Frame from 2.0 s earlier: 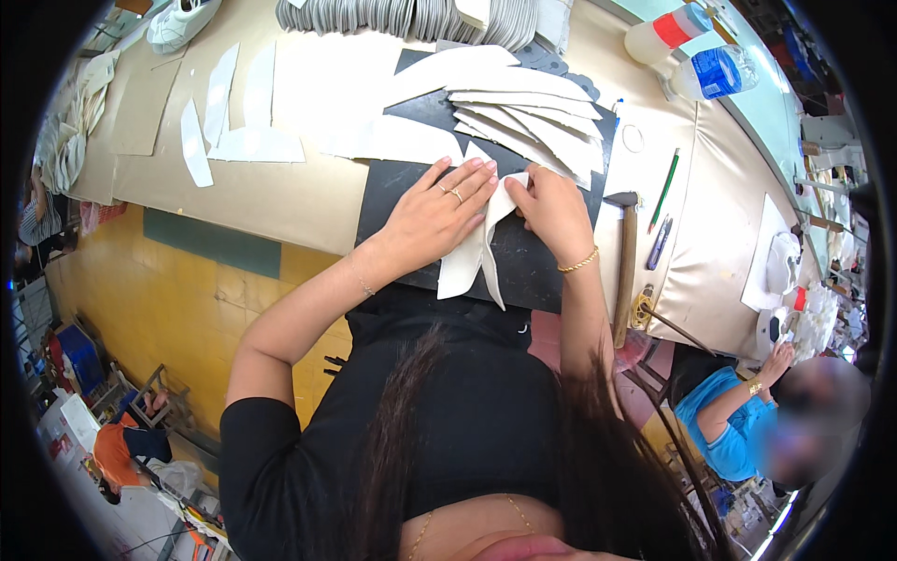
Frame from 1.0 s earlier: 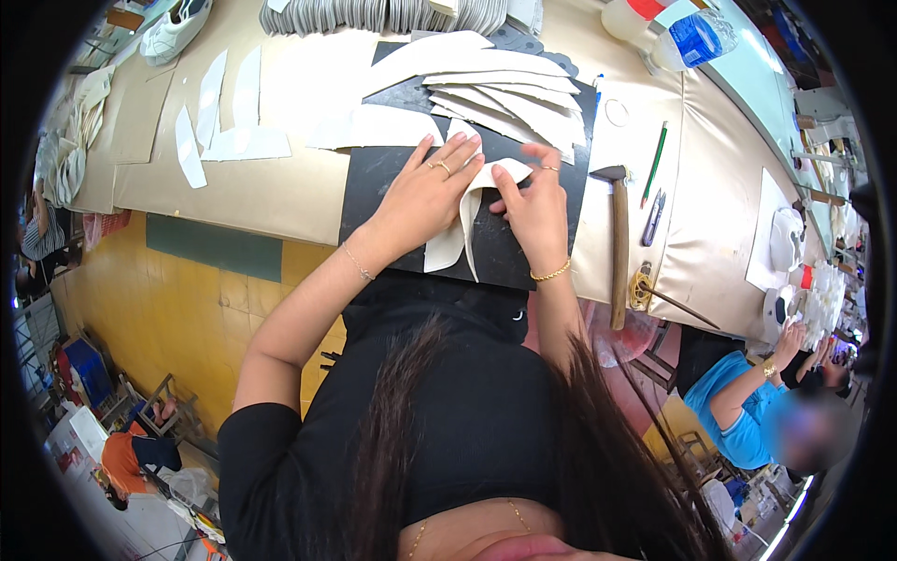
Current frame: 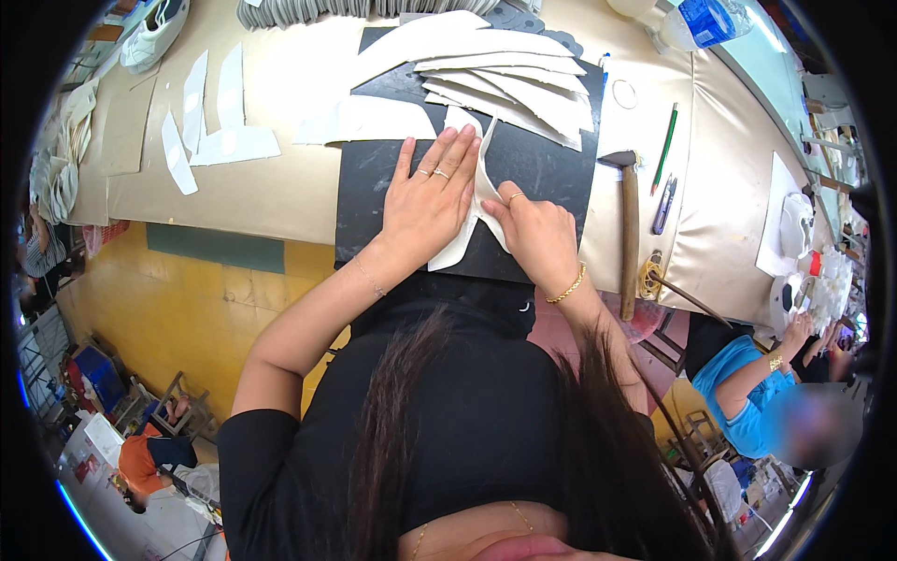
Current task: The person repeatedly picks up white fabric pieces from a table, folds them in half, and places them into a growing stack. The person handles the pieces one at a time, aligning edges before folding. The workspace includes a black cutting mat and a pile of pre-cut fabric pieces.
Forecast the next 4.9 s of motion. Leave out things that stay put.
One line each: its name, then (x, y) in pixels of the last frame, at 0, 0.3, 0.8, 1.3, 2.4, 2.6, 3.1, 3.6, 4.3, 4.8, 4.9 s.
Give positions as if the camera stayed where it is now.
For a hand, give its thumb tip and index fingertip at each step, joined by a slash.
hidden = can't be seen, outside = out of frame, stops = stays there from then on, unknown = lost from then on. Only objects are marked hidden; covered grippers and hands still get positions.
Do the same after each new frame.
cream-backed grey fabric piece with dark logo: (461, 227) (463, 225) (459, 182) (458, 178) (454, 209) (460, 188) (463, 192) (398, 221) (436, 185) (442, 199) (441, 196)
curved cream fabric piece: (485, 185) (484, 185) (496, 170) (510, 194) (512, 229) (508, 227) (528, 226) (609, 187) (505, 186) stops
left hand: (465, 184)/(471, 144) (463, 190)/(469, 152) (453, 174)/(428, 134) (475, 238)/(469, 234) (486, 238)/(483, 244) (478, 222)/(474, 229) (490, 232)/(478, 220) (422, 208)/(430, 204) (440, 152)/(457, 146) (425, 149)/(430, 144) (423, 147)/(428, 142)
right hand: (487, 203)/(508, 205) (494, 204)/(510, 201) (496, 204)/(507, 200) (472, 244)/(504, 238) (502, 298)/(537, 276) (503, 274)/(532, 246) (501, 242)/(528, 237) (613, 201)/(618, 202) (494, 215)/(508, 204) (479, 226)/(490, 226) (479, 226)/(490, 225)

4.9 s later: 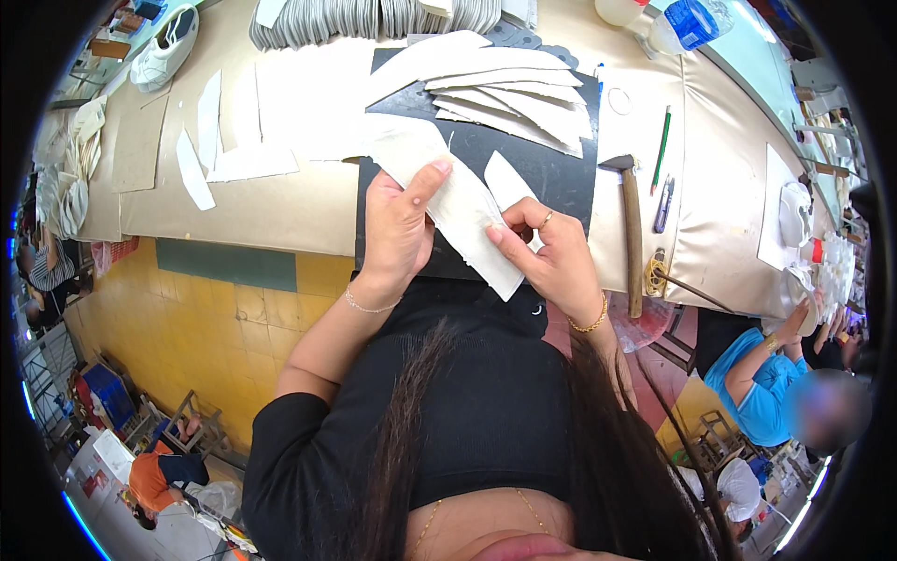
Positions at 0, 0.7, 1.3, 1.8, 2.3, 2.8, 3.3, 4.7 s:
cream-backed grey fabric piece with dark logo: (455, 205) (458, 198) (479, 180) (460, 199) (445, 189) (359, 74) (503, 63) (503, 63)
curved cream fabric piece: (513, 194) (513, 194) (513, 194) (513, 194) (513, 194) (513, 194) (513, 194) (539, 194)
grey fabric piece with white patch: (350, 140) (350, 140) (350, 140) (350, 140) (350, 140) (350, 140) (350, 140) (454, 176)
left hand: (437, 159)/(442, 155) (394, 150)/(441, 151) (468, 192)/(479, 171) (454, 177)/(465, 167) (432, 166)/(440, 159) (405, 72)/(389, 38) (508, 136)/(498, 91) (475, 194)/(479, 168)
right hand: (492, 231)/(502, 231) (492, 203)/(499, 201) (519, 220)/(522, 176) (499, 208)/(494, 201) (508, 209)/(506, 209) (547, 171)/(537, 171) (529, 223)/(552, 187) (546, 182)/(551, 176)

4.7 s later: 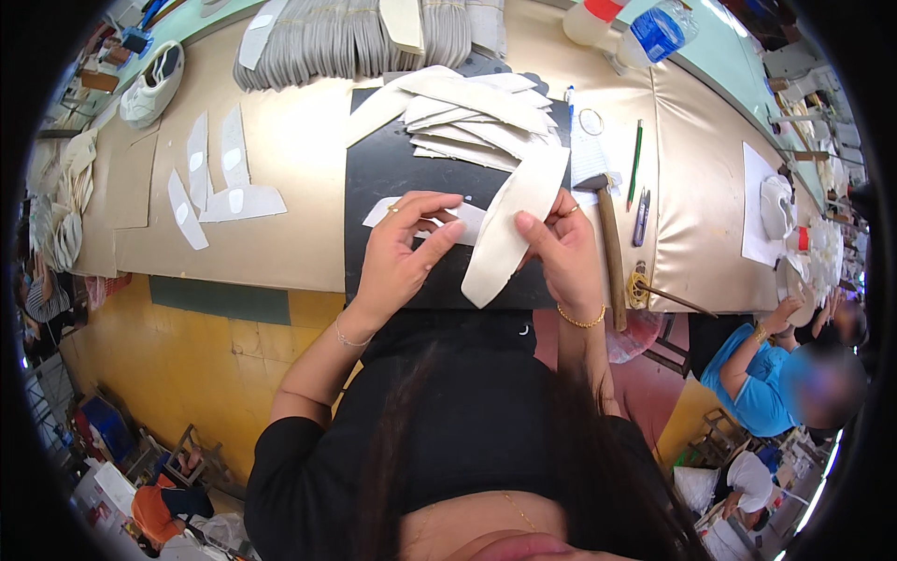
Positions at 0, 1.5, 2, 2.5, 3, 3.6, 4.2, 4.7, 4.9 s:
curved cream fabric piece: (514, 224) (470, 235) (469, 245) (475, 261) (470, 253) (464, 263) (476, 276) (514, 248) (524, 246)
grey fabric piece with white patch: (432, 217) (464, 228) stops
left hand: (454, 230)/(457, 204) (466, 222)/(463, 202) (435, 200)/(435, 178) (469, 202)/(467, 192) (461, 245)/(459, 232) (450, 292)/(461, 277) (451, 281)/(480, 250) (461, 206)/(460, 202) (470, 205)/(470, 207)
right hand: (520, 213)/(526, 206) (462, 244)/(481, 218) (515, 208)/(514, 202) (493, 197)/(503, 201) (479, 253)/(493, 239) (479, 298)/(496, 271) (501, 279)/(497, 239) (537, 263)/(517, 252) (558, 256)/(529, 251)

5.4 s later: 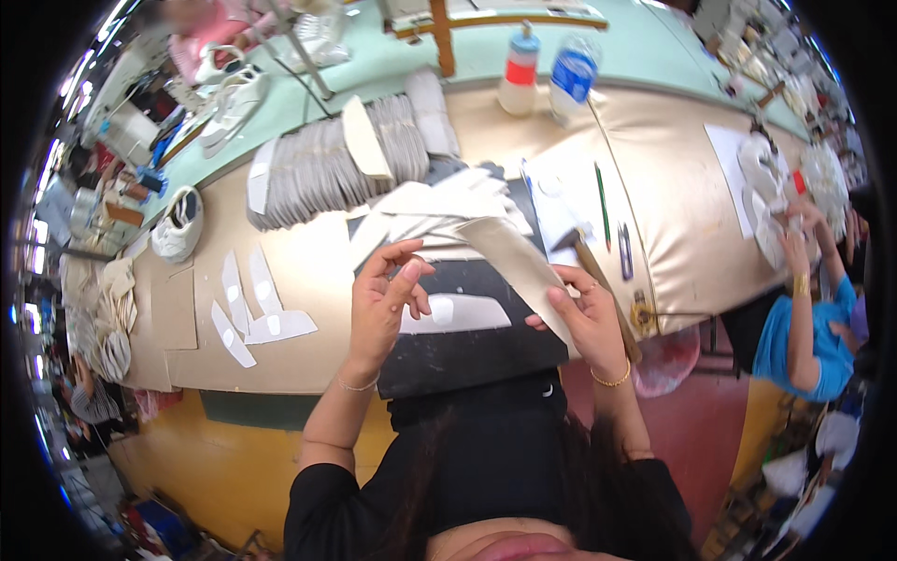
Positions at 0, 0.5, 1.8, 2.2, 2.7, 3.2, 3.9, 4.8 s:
curved cream fabric piece: (521, 269) (481, 220) (518, 147) (459, 186) (441, 236) (448, 245) (464, 333) (516, 314)
rubber-banded bundle of cream backing sheets: hidden outside (297, 52) (388, 200) (405, 276) (412, 290) (428, 333) (367, 295)
left hand: (410, 260)/(414, 240) (339, 24)/outside (307, 112)/(304, 87) (392, 298)/(408, 258) (427, 287)/(369, 233) (433, 298)/(372, 250) (435, 316)/(439, 306) (360, 259)/(379, 258)
right hand: (547, 287)/(536, 271) (503, 229)/(498, 215) (520, 184)/(506, 166) (467, 200)/(455, 179) (442, 273)/(430, 255) (438, 276)/(450, 236) (456, 331)/(450, 323) (485, 271)/(490, 240)

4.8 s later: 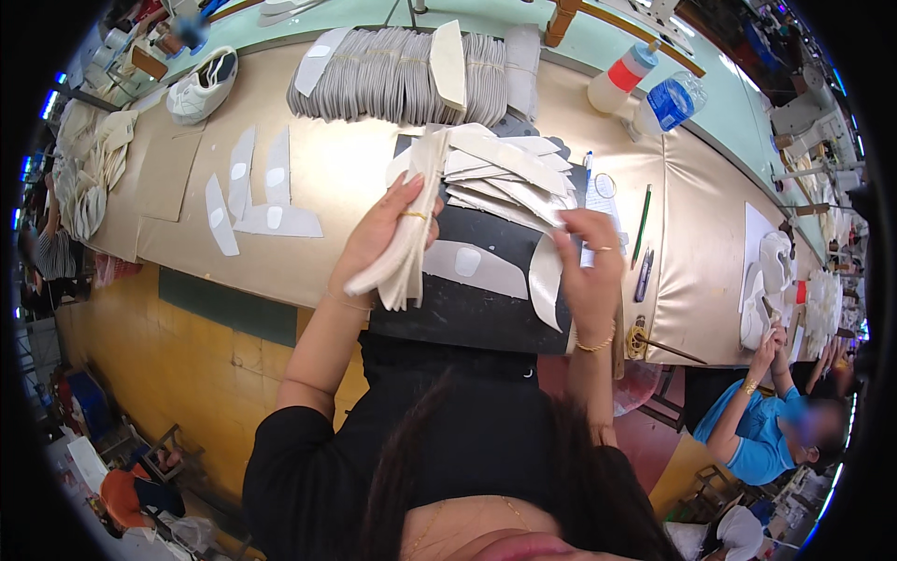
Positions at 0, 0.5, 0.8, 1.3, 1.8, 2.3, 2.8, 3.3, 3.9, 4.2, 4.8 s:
curved cream fabric piece: (544, 280) (544, 280) (544, 280) (544, 280) (544, 280) (544, 280) (544, 280) (544, 280) (544, 280) (544, 280) (561, 263)
rubber-banded bundle of cream backing sheets: (412, 219) (449, 240) (457, 234) (456, 230) (463, 291) (441, 203) (439, 203) (460, 193) outside hidden hidden
left hand: (417, 178)/(433, 185) (451, 217)/(444, 173) (457, 246)/(427, 170) (448, 238)/(412, 166) (453, 299)/(472, 190) (433, 220)/(388, 139) (434, 215)/(361, 130) (432, 184)/(418, 132) outside outside (441, 269)/(447, 246)
right hand: (538, 241)/(555, 215) (469, 248)/(469, 232) (474, 241)/(476, 234) (514, 220)/(504, 187) (489, 241)/(466, 175) (470, 270)/(465, 260) (459, 251)/(457, 240) (481, 212)/(497, 185) (529, 240)/(529, 233) (560, 276)/(573, 260) (594, 251)/(600, 240)

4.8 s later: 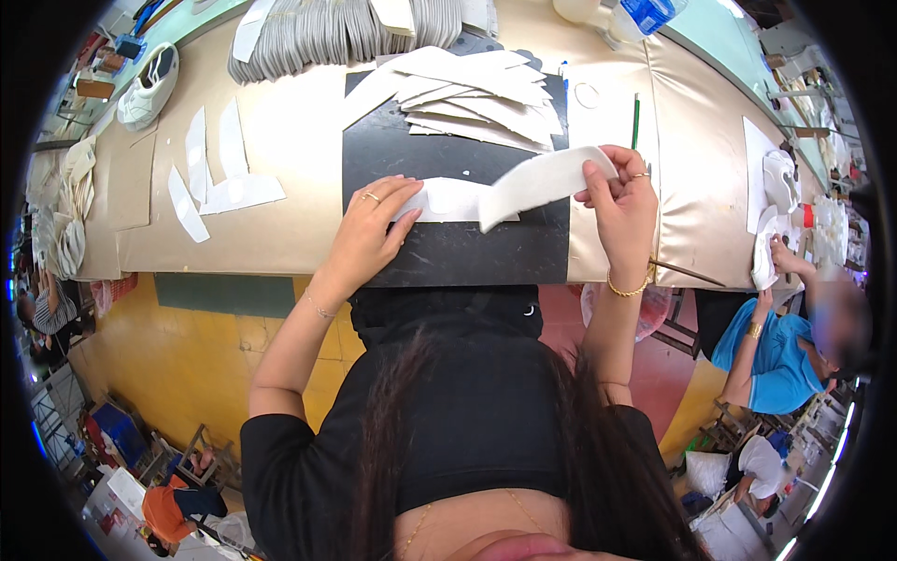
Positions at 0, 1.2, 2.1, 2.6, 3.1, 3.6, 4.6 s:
curved cream fabric piece: (544, 180) (440, 203) (435, 204) (434, 206) (435, 203) (514, 220) (499, 243)
grey fabric piece with white patch: (448, 201) hidden hidden hidden hidden (452, 203) (241, 196)
left hand: (412, 207)/(414, 181) (390, 208)/(372, 226) (375, 212)/(347, 235) (370, 218)/(341, 218) (397, 226)/(372, 195) (414, 223)/(399, 190) (251, 125)/(244, 127)
right hand: (581, 163)/(587, 152) (497, 200)/(507, 212) (497, 200)/(514, 174) (436, 253)/(443, 188) (490, 219)/(514, 208) (568, 210)/(578, 201) (529, 219)/(538, 213)

